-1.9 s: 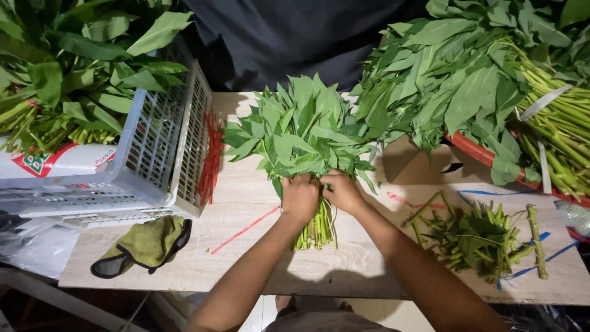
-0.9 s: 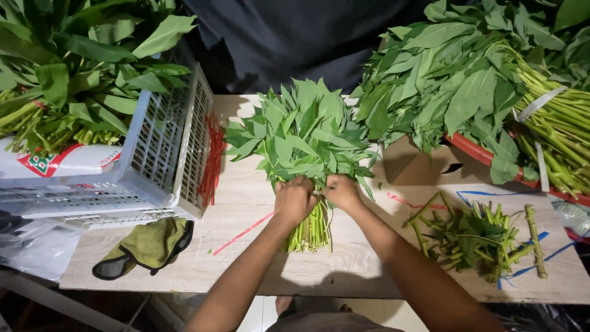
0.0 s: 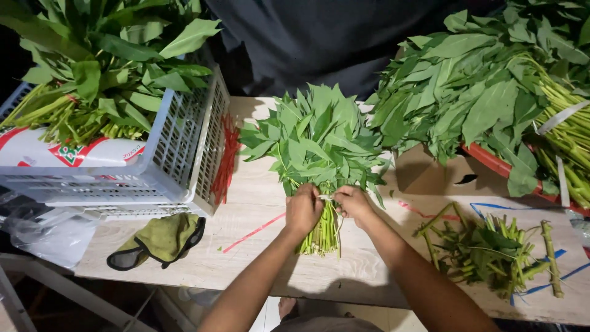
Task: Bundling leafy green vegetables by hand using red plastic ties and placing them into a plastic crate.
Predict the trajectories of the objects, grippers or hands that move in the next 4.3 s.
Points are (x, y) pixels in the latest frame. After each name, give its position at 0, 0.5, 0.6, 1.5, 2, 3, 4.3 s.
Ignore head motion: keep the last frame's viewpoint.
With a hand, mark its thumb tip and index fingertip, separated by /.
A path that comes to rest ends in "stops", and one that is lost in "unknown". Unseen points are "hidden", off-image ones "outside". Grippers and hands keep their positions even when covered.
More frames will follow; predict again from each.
white binding strip: (326, 197) (322, 199) (324, 198) (330, 198) (334, 198) (338, 204) (332, 207)
left hand: (318, 202)/(316, 200) (303, 188)/(306, 183) (308, 192)/(311, 188) (326, 202)/(327, 198) (325, 204)/(321, 202) (332, 211)/(328, 210) (277, 197)/(277, 191)
right hand: (335, 197)/(333, 195) (351, 188)/(351, 182) (349, 194)/(352, 186) (335, 206)/(341, 204) (342, 205)/(340, 200) (343, 206)/(340, 200) (361, 208)/(363, 208)

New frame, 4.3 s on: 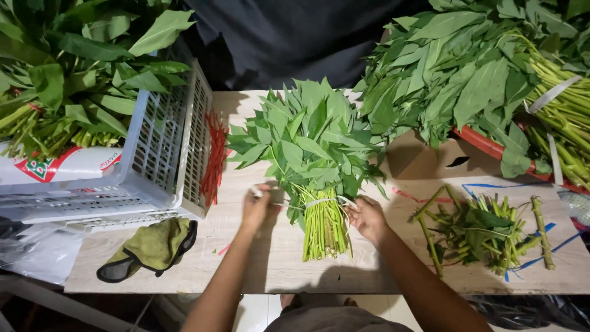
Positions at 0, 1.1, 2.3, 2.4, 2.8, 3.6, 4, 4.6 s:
large bunch of leafy greens: (313, 164) (316, 164) (326, 162) (326, 162) (326, 162) (324, 163) (355, 160) (342, 160)
white binding strip: (327, 200) hidden (359, 198) (372, 193) (496, 192) (517, 196) stops
red plastic tie: (227, 248) (227, 248) (227, 248) (227, 248) (227, 248) (227, 248) (227, 248) (246, 244)
left hand: (271, 194)/(269, 189) (322, 185)/(322, 191) (332, 154)/(332, 145) (344, 159)/(344, 150) (337, 179)/(338, 171) (350, 202)/(299, 181) (375, 198)/(335, 177) (284, 210)/(286, 208)
right hand: (356, 199)/(358, 199) (398, 197)/(396, 192) (354, 209)/(341, 199) (361, 206)/(356, 207) (486, 203)/(484, 203) (518, 213)/(554, 202) (409, 225)/(410, 211) (360, 210)/(361, 213)

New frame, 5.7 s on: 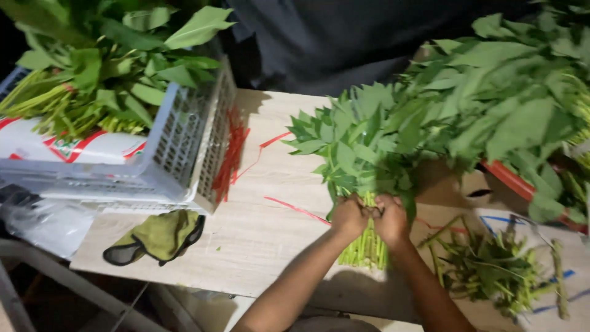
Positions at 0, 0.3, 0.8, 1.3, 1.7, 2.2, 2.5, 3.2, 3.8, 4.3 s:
large bunch of leafy greens: (361, 173) (365, 175) (367, 175) (363, 172) (371, 176) (371, 176) (374, 178) (370, 181) stops
thick green stalk: hidden hidden hidden hidden hidden hidden (433, 205) (382, 197) (370, 170) (371, 105)
left hand: (366, 209)/(360, 205) (363, 210)/(350, 201) (371, 216)/(353, 201) (380, 224)/(370, 217) (383, 212)/(380, 212) (382, 224)/(375, 226) (399, 241)/(378, 225) (399, 187)/(398, 186) (376, 163)/(375, 159) (367, 118)/(373, 118)
right hand: (374, 209)/(377, 200) (376, 217)/(385, 204) (382, 218)/(386, 206) (387, 214)/(388, 203) (397, 205)/(394, 196) (396, 213)/(397, 204) (430, 209)/(425, 194) (375, 222)/(377, 192) (398, 190)/(394, 177) (383, 109)/(375, 97)

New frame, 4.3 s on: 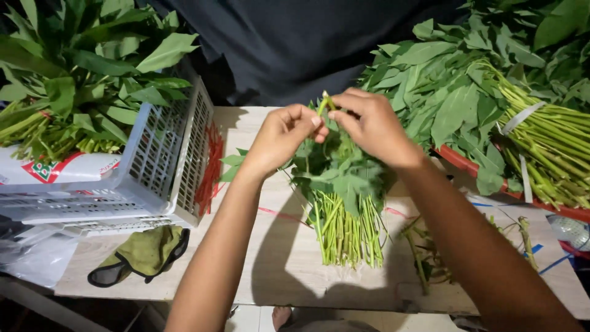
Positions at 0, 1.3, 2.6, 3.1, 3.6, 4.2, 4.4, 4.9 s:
thick green stalk: (322, 109) (313, 106) (313, 94) (316, 99) (346, 149) (436, 214) (448, 217) hidden
small bunch of leafy sprigs: hidden (261, 174) (261, 173) (282, 164) (258, 160) (245, 154) (238, 151) (234, 163)
left hand: (319, 121)/(325, 120) (308, 120)/(305, 125) (301, 123)/(300, 125) (297, 122)/(301, 122) (220, 93)/(243, 98) (162, 100)/(168, 115) (164, 106)/(159, 127) (158, 134)/(154, 159)
right hand: (333, 112)/(324, 102) (312, 100)/(306, 95) (319, 78)/(320, 83) (327, 90)/(322, 94) (349, 138)/(349, 141) (441, 212)/(439, 216) (446, 220)/(452, 218) (412, 201)/(410, 213)

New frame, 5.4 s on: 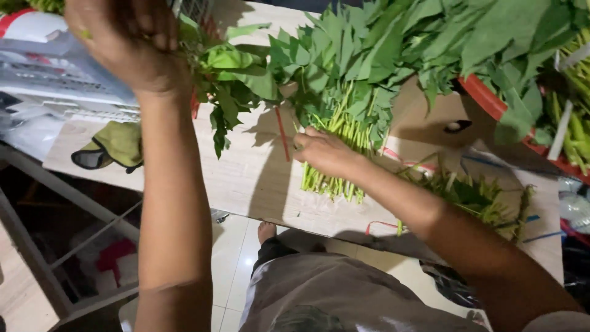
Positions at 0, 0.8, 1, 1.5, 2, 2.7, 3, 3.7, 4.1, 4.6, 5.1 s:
small bunch of leafy sprigs: (226, 72) (225, 90) (197, 71) (143, 43) (214, 76) (236, 91) (284, 111) (224, 61) (233, 70) (204, 82) (180, 93)
thick green stalk: (301, 144) (273, 4) outside outside outside outside outside (402, 127) (436, 174) hidden hidden
thick green stalk: hidden (290, 126) (290, 126) (290, 126) (290, 126) (290, 126) (290, 126) (290, 126) (290, 126) (298, 130) (274, 54)
left hand: outside/(138, 24) outside outside outside outside outside outside outside outside outside outside
right hand: (297, 159)/(294, 151) (267, 12)/(275, 16) outside outside/(266, 6) outside outside outside (405, 139)/(408, 147) (433, 183)/(436, 175) (310, 136)/(303, 137) (288, 63)/(280, 55)

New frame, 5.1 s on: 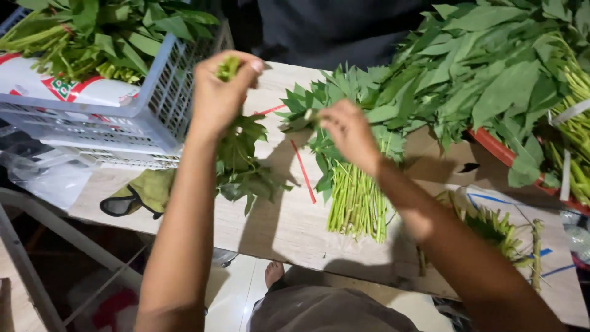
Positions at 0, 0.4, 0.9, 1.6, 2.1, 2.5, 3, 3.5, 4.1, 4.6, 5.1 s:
small bunch of leafy sprigs: (240, 152) (257, 136) (242, 134) (220, 162) (211, 165) (211, 168) (215, 151) (235, 173) (213, 152) (246, 133) (274, 128)
thick green stalk: (313, 115) outside (325, 51) (325, 87) (331, 198) (322, 149) (336, 133) (329, 146) (330, 147) (410, 159) hidden
long green stalk: hidden hidden (315, 188) (315, 188) (300, 203) (299, 139) (289, 118) (296, 107) (296, 122) (370, 129) hidden
left hand: (258, 64)/(262, 67) (317, 56)/(320, 33) (308, 67)/(307, 76) (284, 73)/(282, 78) (295, 114)/(286, 119) (313, 150)/(306, 154) (317, 142)/(309, 136) (306, 132)/(298, 122) (279, 121)/(280, 120) (224, 53)/(229, 60) (207, 26)/(220, 38)
right hand: (325, 122)/(317, 116) (381, 0)/outside (317, 61)/(310, 53) (316, 90)/(313, 91) (333, 214)/(329, 210) (313, 164)/(316, 160) (324, 128)/(317, 124) (320, 134)/(319, 124) (317, 154)/(308, 133) (393, 162)/(388, 147) (474, 256)/(484, 237)

